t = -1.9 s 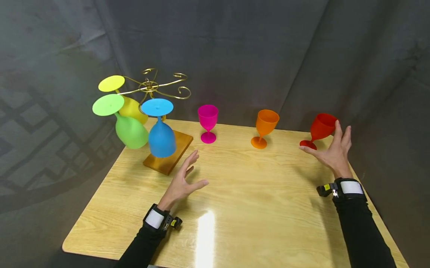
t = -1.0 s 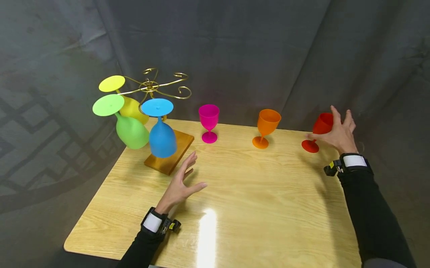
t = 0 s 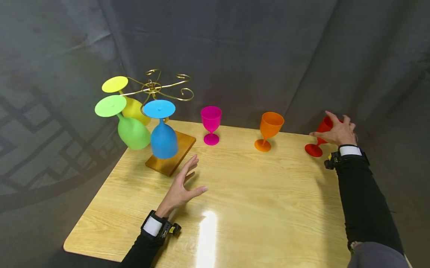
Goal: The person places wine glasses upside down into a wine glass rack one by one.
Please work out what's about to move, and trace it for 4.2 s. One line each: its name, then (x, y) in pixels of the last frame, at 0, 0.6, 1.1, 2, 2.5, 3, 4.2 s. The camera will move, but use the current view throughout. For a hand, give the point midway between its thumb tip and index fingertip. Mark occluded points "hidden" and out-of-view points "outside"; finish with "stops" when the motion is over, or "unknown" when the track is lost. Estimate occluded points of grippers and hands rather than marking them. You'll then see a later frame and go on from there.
red plastic wine glass: (323, 131) (323, 131) (323, 131) (317, 143) (311, 148) (301, 151) (278, 163)
right hand: (327, 122) (327, 123) (330, 121) (331, 130) (327, 136) (320, 141) (297, 154)

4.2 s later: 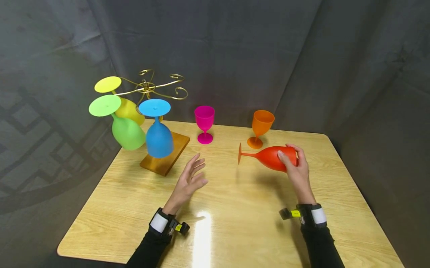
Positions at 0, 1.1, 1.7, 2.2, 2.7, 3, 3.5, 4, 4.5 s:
red plastic wine glass: (271, 158) (248, 172) (242, 174) (236, 176) (230, 174) (227, 174) (226, 176) (227, 178) (229, 171)
left hand: (204, 167) (218, 164) (223, 169) (227, 169) (222, 163) (219, 160) (225, 162) (228, 165) (227, 160)
right hand: (287, 148) (265, 163) (257, 167) (249, 170) (245, 169) (248, 169) (237, 174) (227, 182) (230, 178)

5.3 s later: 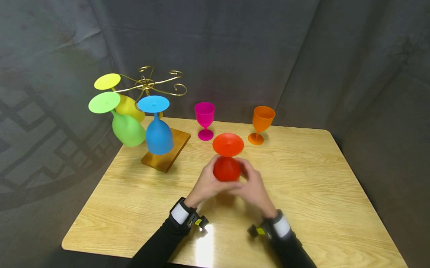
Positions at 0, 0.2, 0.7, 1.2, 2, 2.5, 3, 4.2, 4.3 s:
red plastic wine glass: (227, 167) (225, 167) (218, 154) (212, 138) (204, 125) (200, 117) (199, 112) (191, 102) (190, 101)
left hand: (238, 170) (237, 169) (228, 156) (220, 137) (211, 124) (207, 116) (206, 112) (197, 101) (196, 100)
right hand: (231, 174) (230, 174) (238, 171) (246, 172) (262, 175) (273, 172) (279, 171) unknown

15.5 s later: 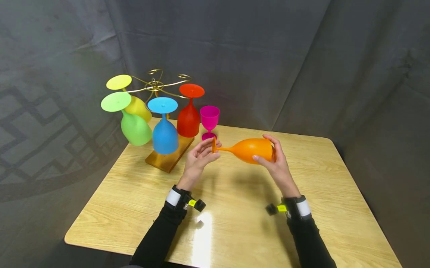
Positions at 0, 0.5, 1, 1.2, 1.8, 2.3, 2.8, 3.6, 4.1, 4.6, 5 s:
orange plastic wine glass: (247, 150) (245, 153) (242, 156) (241, 159) (239, 167) (237, 160) (236, 157) (231, 155) (230, 156) (229, 157) (225, 151)
left hand: (218, 146) (219, 143) (222, 142) (224, 144) (228, 148) (224, 147) (232, 153) (237, 157) (237, 158) (236, 157) (230, 151)
right hand: (263, 146) (261, 150) (257, 156) (253, 158) (240, 170) (239, 165) (238, 162) (234, 161) (233, 161) (236, 160) (244, 163)

